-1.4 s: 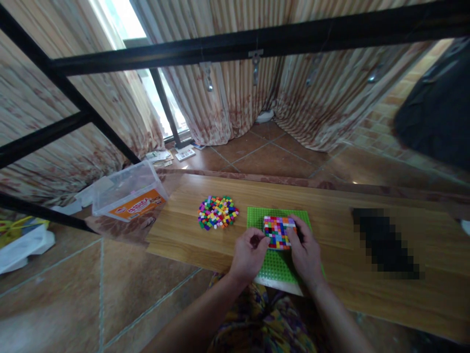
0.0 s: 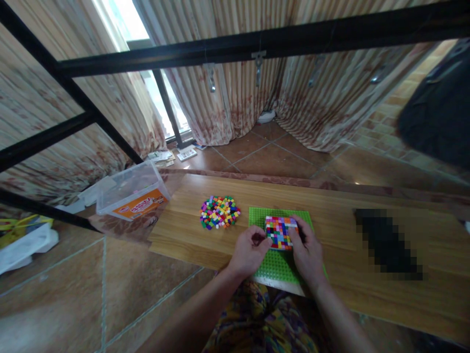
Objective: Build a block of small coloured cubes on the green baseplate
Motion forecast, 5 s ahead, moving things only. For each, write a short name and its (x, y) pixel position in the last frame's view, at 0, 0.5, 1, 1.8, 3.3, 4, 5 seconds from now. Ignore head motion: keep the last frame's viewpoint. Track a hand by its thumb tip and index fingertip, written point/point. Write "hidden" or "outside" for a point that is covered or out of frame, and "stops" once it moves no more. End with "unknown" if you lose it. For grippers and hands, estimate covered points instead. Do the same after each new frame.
left hand: (271, 241)/(267, 241) (272, 249)/(267, 244) (270, 248)/(266, 244) (269, 247)/(266, 244) (270, 242)/(267, 244) (267, 245)/(267, 245) (241, 241)/(243, 241)

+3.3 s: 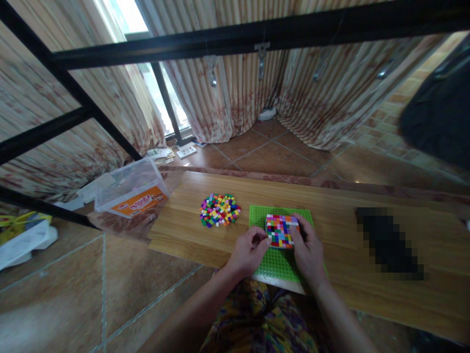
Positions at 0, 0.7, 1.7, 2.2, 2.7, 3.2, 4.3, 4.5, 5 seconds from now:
small dark purple cube: hidden hidden hidden hidden hidden (220, 226) (268, 245) stops
left hand: (271, 240)/(267, 242) (268, 243)/(268, 243) (241, 239)/(243, 239) (209, 228)/(208, 226) (210, 228)/(212, 226) (216, 233)/(220, 228) (268, 248)/(270, 247) (270, 247)/(270, 247) (274, 247)/(271, 246)

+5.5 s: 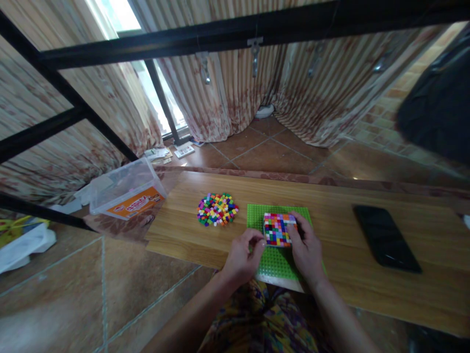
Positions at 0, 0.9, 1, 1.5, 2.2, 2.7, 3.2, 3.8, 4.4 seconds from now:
green baseplate: (280, 246) (280, 246) (280, 246) (280, 246) (284, 251) (274, 243) (269, 233) stops
block of multicoloured cubes: (279, 230) (279, 230) (279, 230) (279, 230) (285, 235) (281, 230) (280, 225) (274, 217) (278, 219)
left hand: (265, 242)/(265, 245) (269, 239)/(266, 242) (269, 239)/(266, 242) (269, 244)/(266, 243) (264, 240)/(268, 235) (271, 222)/(269, 211) (276, 223)/(269, 206) (273, 214)/(262, 197) (273, 214)/(262, 200)
right hand: (291, 226)/(290, 214) (290, 226)/(291, 214) (290, 226)/(291, 214) (291, 226)/(291, 214) (302, 240)/(302, 229) (305, 243)/(300, 234) (293, 222)/(290, 212) (286, 213)/(282, 202) (367, 227)/(395, 231)

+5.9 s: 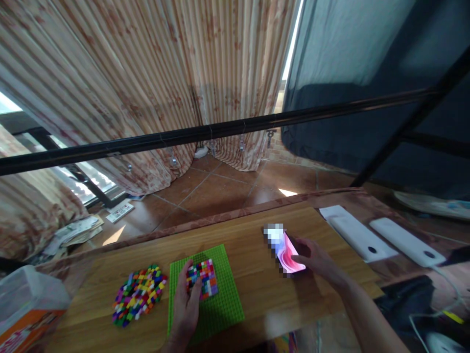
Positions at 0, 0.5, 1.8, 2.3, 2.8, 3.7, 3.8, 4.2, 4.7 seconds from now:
left hand: (198, 277)/(192, 263) (197, 278)/(192, 263) (198, 280)/(195, 264) (198, 281)/(194, 264) (187, 280)/(192, 265) stops
right hand: (293, 255)/(294, 241) (292, 239)/(293, 244) (209, 272)/(212, 258) stops

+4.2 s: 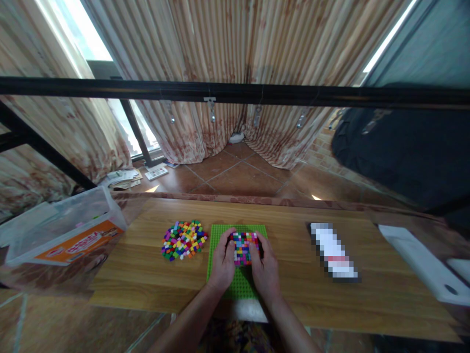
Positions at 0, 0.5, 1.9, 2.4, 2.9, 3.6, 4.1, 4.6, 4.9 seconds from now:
left hand: (232, 241)/(234, 231) (232, 241)/(235, 231) (232, 242)/(235, 232) (233, 242)/(236, 234) (232, 242)/(235, 234) (242, 249)/(235, 230) (242, 250)/(236, 230) (243, 255)/(231, 234) (245, 262)/(232, 234)

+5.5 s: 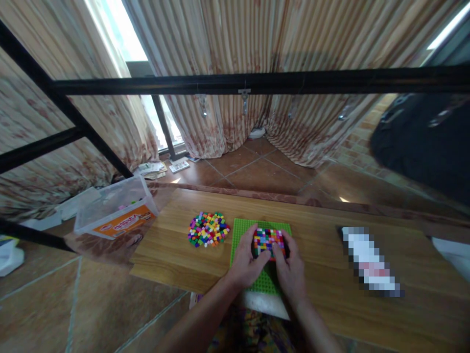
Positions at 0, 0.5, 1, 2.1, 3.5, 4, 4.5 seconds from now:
left hand: (265, 253)/(256, 226) (254, 254)/(255, 228) (257, 259)/(255, 228) (260, 258)/(256, 227) (264, 248)/(256, 227) stops
right hand: (276, 244)/(281, 232) (277, 251)/(281, 233) (275, 254)/(280, 233) (271, 254)/(278, 233) (272, 245)/(280, 231) stops

